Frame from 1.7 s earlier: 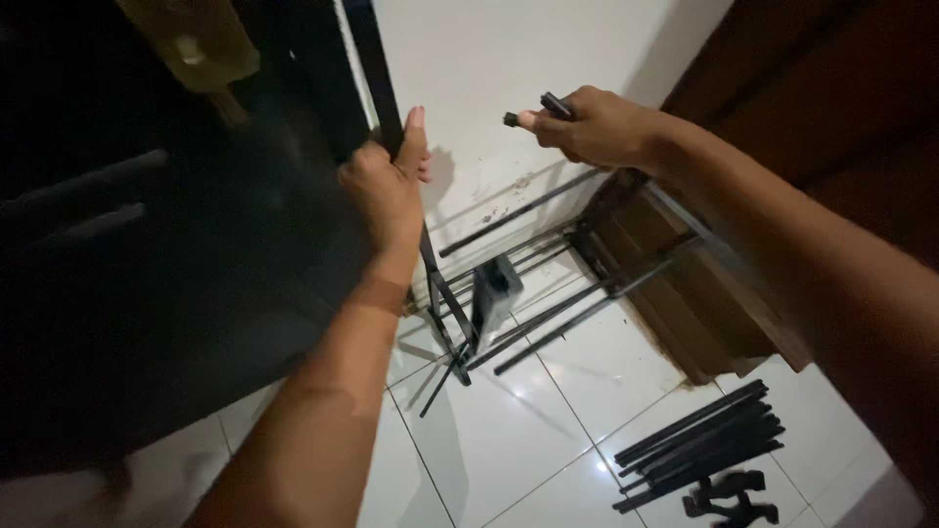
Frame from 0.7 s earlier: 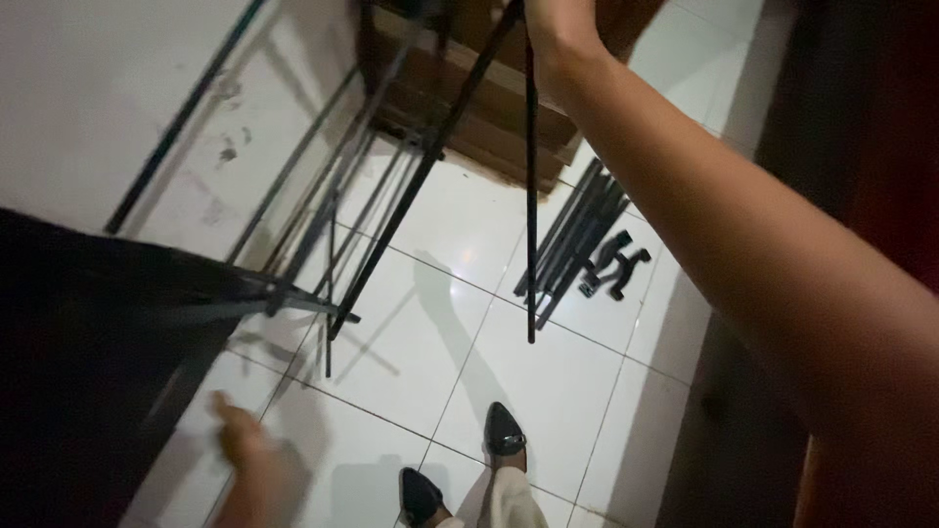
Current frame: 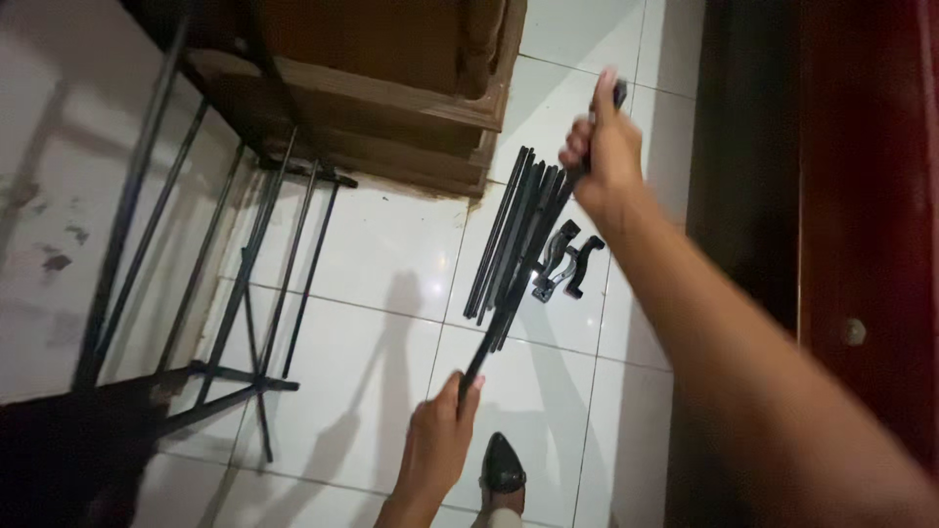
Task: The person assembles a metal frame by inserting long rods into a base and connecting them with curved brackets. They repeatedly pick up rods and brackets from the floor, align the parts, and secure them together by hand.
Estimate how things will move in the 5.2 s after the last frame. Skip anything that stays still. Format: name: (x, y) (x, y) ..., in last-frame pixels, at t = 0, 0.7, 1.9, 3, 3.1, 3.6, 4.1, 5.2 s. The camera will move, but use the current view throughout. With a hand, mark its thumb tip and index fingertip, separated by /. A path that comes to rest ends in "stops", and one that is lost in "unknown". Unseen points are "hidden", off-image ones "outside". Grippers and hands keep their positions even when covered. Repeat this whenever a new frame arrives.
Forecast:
pair of thin black rods: (536, 249) (494, 267) hidden hidden hidden hidden hidden hidden
left hand: (481, 386)/(471, 400) (481, 296)/(485, 314) (394, 340)/(400, 337) (4, 485)/(8, 449) (25, 465)/outside (97, 411)/(95, 407) (122, 426)/(63, 419) (67, 430)/outside
right hand: (604, 87)/(589, 131) (482, 331)/(471, 338) (427, 288)/(420, 290) outside outside outside outside outside

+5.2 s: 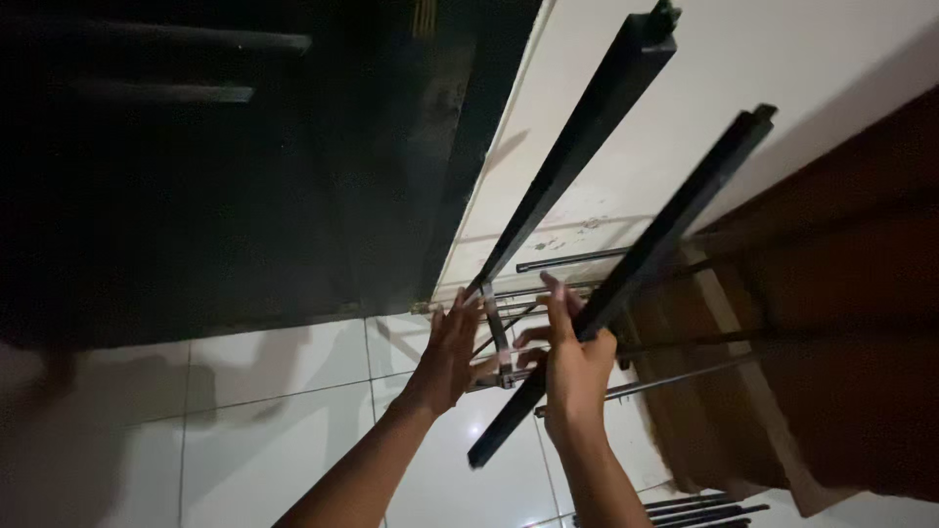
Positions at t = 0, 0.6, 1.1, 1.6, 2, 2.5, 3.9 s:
black square post: (624, 285) (580, 270) (571, 284) (581, 283) (647, 260) (779, 410) outside
black square post: (572, 147) (568, 231) (526, 276) (537, 282) (627, 232) outside outside
left hand: (503, 356)/(486, 298) (522, 316)/(498, 267) (517, 320)/(499, 286) (514, 319)/(491, 284) (509, 324)/(486, 288) (475, 309)/(458, 283) outside
right hand: (557, 292)/(545, 287) (511, 280)/(526, 275) (517, 273)/(531, 274) (522, 281)/(533, 280) (616, 222)/(644, 223) (737, 364)/(689, 375) outside

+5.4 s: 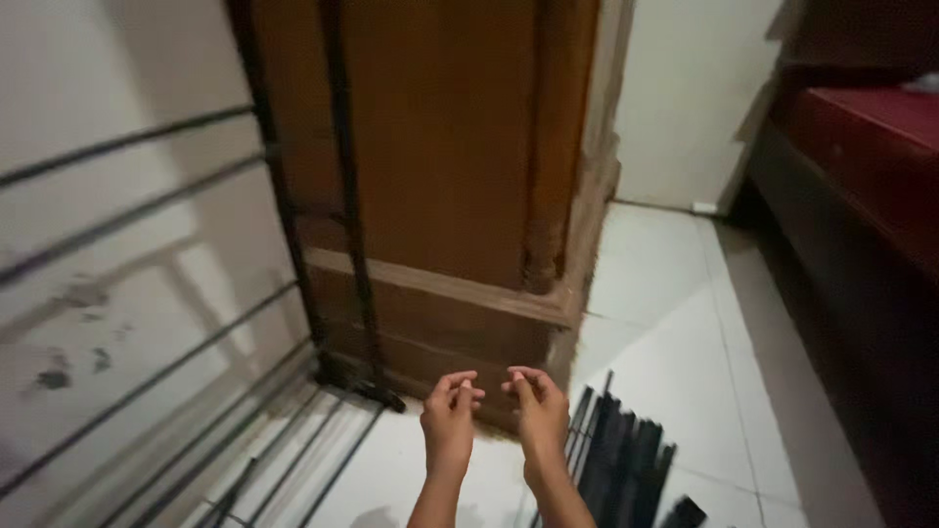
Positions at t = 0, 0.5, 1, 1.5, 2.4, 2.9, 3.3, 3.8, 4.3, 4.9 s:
thin black rod: (135, 216) (135, 216) (135, 216) (156, 193) (181, 207) (197, 212) (205, 232) (183, 194) (122, 192) (165, 163)
thin black rod: (129, 141) (129, 141) (129, 141) (129, 141) (129, 141) (129, 141) (129, 141) (129, 141) (3, 220) (174, 182)
left hand: (469, 385)/(477, 382) (369, 238)/(384, 239) (317, 166)/(319, 159) (319, 131)/(338, 159) (347, 139)/(354, 148) (335, 140)/(330, 149) (352, 148)/(341, 173) (331, 137)/(321, 152) (286, 104)/(278, 125) (266, 112)/(269, 135)
right hand: (519, 382)/(512, 377) (410, 242)/(407, 256) (352, 158)/(381, 146) (359, 147)/(369, 139) (351, 147)/(356, 136) (345, 149)/(356, 137) (344, 142)/(354, 128) (349, 139)/(367, 126) (350, 138)/(374, 131) (274, 121)/(295, 107)

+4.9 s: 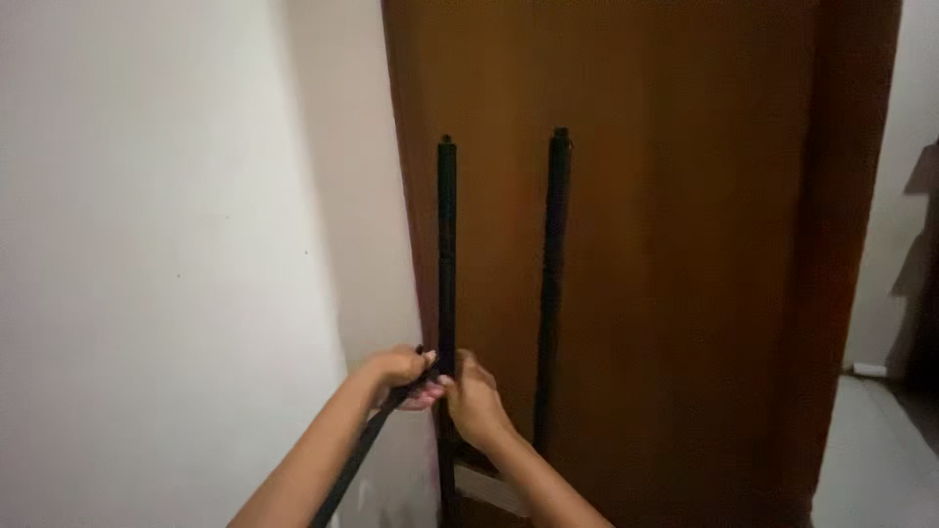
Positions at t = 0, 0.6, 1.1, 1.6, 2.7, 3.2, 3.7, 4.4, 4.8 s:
thin black rod: (359, 452) (353, 465) (357, 478) (304, 477) outside outside outside outside hidden
thin black rod: (354, 452) (347, 461) (351, 476) (276, 475) outside outside outside outside hidden
left hand: (429, 348)/(431, 371) (438, 350)/(432, 373) (436, 364)/(433, 388) (379, 332)/(372, 357) (670, 437)/(671, 463) outside outside outside outside
right hand: (448, 373)/(464, 351) (445, 365)/(456, 340) (451, 366)/(465, 344) (437, 368)/(465, 349) outside outside outside outside outside

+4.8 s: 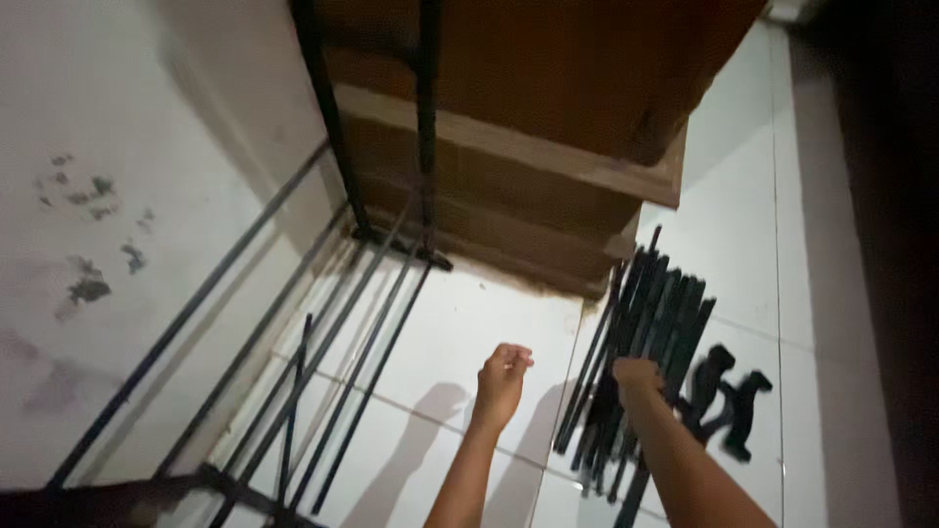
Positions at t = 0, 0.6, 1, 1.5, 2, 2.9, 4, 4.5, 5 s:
black square post: outside outside outside outside outside outside outside (662, 3) (777, 347)
black square post: outside outside outside outside outside outside outside outside (769, 333)
left hand: (524, 349)/(526, 351) (388, 2)/outside (425, 49)/(407, 5) (404, 57)/(400, 16) (421, 44)/outside outside outside (617, 135)/(602, 171) (660, 328)/(654, 324)
right hand: (612, 359)/(620, 374) outside outside outside outside outside outside (583, 263)/(586, 247) (711, 334)/(708, 351)

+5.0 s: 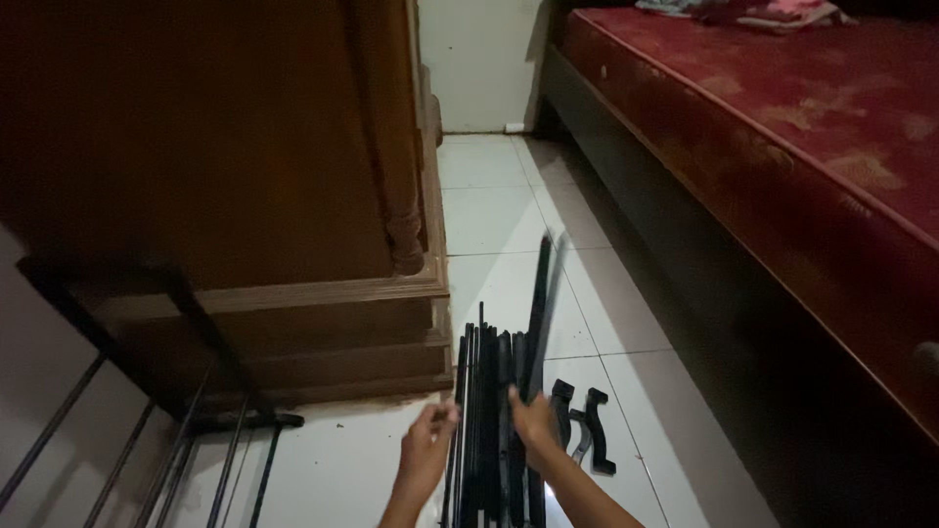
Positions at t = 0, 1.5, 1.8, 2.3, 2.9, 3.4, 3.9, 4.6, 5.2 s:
left hand: (452, 409)/(453, 407) outside unknown
right hand: (512, 390)/(521, 404) outside outside outside outside outside outside outside outside

